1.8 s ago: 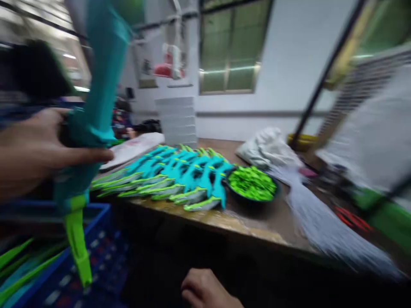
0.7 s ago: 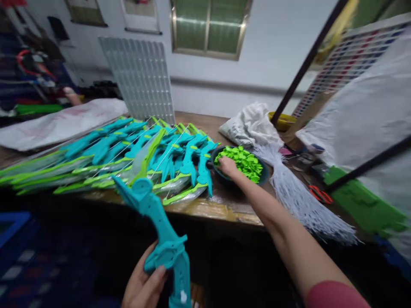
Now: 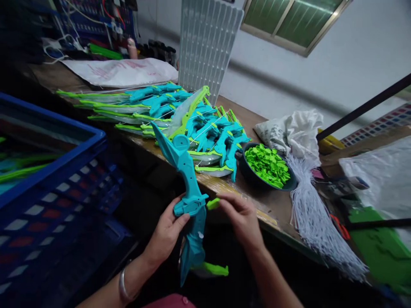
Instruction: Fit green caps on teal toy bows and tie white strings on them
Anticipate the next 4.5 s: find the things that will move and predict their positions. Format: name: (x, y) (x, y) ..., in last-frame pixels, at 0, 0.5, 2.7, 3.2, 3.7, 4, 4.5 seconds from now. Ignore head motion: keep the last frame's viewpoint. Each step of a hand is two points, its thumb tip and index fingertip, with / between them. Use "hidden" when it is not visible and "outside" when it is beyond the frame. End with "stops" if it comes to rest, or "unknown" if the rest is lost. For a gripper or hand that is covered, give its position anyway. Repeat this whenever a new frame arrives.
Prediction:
teal toy bow with green tips: (191, 205) (197, 216) (185, 202) (193, 205) (202, 208) (208, 208) (206, 219)
small green cap: (213, 204) (199, 223) (191, 206) hidden hidden hidden hidden
small green cap: hidden hidden hidden hidden hidden (235, 194) (212, 228)
left hand: (188, 210)/(185, 194) (192, 224)/(194, 205) (185, 199)/(188, 207) unknown
right hand: (221, 197)/(218, 193) (207, 222)/(203, 222) (268, 156)/(267, 153) (265, 156)/(267, 157) (272, 155)/(273, 161) (242, 192)/(236, 189) (217, 226)/(213, 225)

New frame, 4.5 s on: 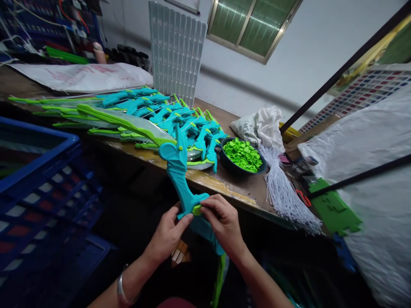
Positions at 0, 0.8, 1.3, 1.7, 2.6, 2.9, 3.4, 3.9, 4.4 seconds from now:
teal toy bow with green tips: (192, 205) (190, 220) (198, 210) (191, 224) (180, 245) (183, 238) (183, 238) (183, 238) (173, 245)
small green cap: hidden hidden hidden hidden (180, 246) (183, 239) (183, 239) (183, 239) (169, 247)
small green cap: (197, 210) (197, 223) (201, 216) hidden hidden hidden hidden hidden hidden
white string: hidden hidden hidden hidden hidden (260, 194) (209, 227) (224, 257) (268, 242)
left hand: (193, 212)/(193, 211) (195, 226)/(194, 219) (189, 211)/(195, 205) unknown
right hand: (202, 207)/(198, 207) (197, 225)/(201, 215) (199, 219)/(207, 210) (236, 201)/(236, 202) (271, 205)/(273, 206) (256, 212)/(254, 211) (219, 237)/(207, 238) (263, 219)/(263, 219) (286, 253)/(280, 250)

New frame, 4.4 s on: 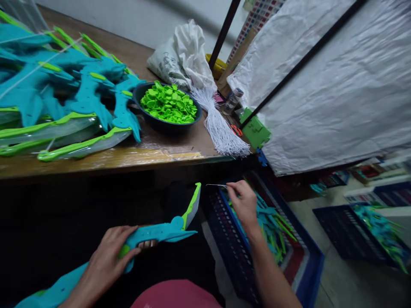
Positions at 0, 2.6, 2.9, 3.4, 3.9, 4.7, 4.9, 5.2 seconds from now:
teal toy bow with green tips: (127, 246) (147, 275) outside outside outside outside outside outside
small green cap: (124, 251) (154, 278) hidden hidden hidden hidden hidden hidden
white string: (217, 185) (167, 215) hidden hidden hidden outside (161, 263) (165, 264)
left hand: (138, 245)/(137, 226) outside unknown
right hand: (231, 186)/(226, 186) (167, 214)/(166, 215) outside unknown

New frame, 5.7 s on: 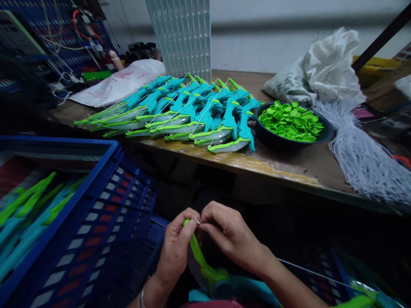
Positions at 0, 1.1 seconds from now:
right hand: (201, 223)/(203, 231) (205, 224)/(199, 223)

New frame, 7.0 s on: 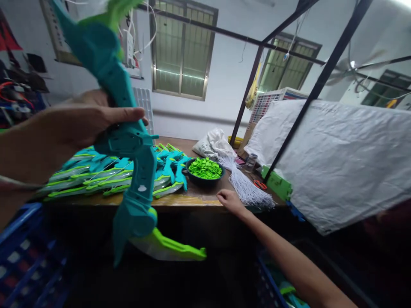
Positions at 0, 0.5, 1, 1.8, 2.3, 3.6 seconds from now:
teal toy bow with green tips: (128, 139) (152, 237) (162, 264) (168, 261) (168, 261) (164, 264)
left hand: (142, 116)/(140, 122) (143, 214)/(145, 221) (151, 250)/(141, 249) (163, 256)/(154, 256) (169, 267)/(157, 261) (168, 267)/(158, 266)
right hand: (219, 195)/(216, 198) (208, 173)/(209, 173) (209, 165)/(210, 168) (173, 274)/(167, 266) (175, 272)/(167, 267) (171, 271)/(167, 260)

